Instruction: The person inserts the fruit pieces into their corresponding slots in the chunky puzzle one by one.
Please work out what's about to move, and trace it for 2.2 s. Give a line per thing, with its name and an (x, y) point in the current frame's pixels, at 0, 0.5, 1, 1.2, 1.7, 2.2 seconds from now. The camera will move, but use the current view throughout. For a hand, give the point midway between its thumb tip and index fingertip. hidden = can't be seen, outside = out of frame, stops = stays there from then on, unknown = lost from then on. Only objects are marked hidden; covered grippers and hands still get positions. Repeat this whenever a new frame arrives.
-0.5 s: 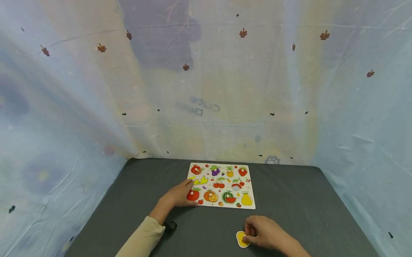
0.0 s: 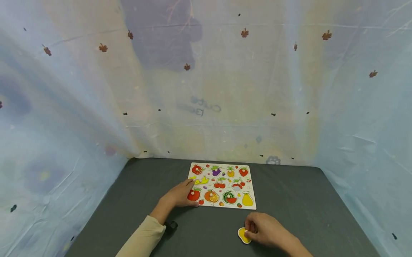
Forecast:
yellow pear puzzle piece: (245, 236) (249, 223) (250, 208) (249, 204) (247, 201) hidden
right hand: (244, 236) (247, 223) (248, 209) (248, 206) (246, 201) unknown

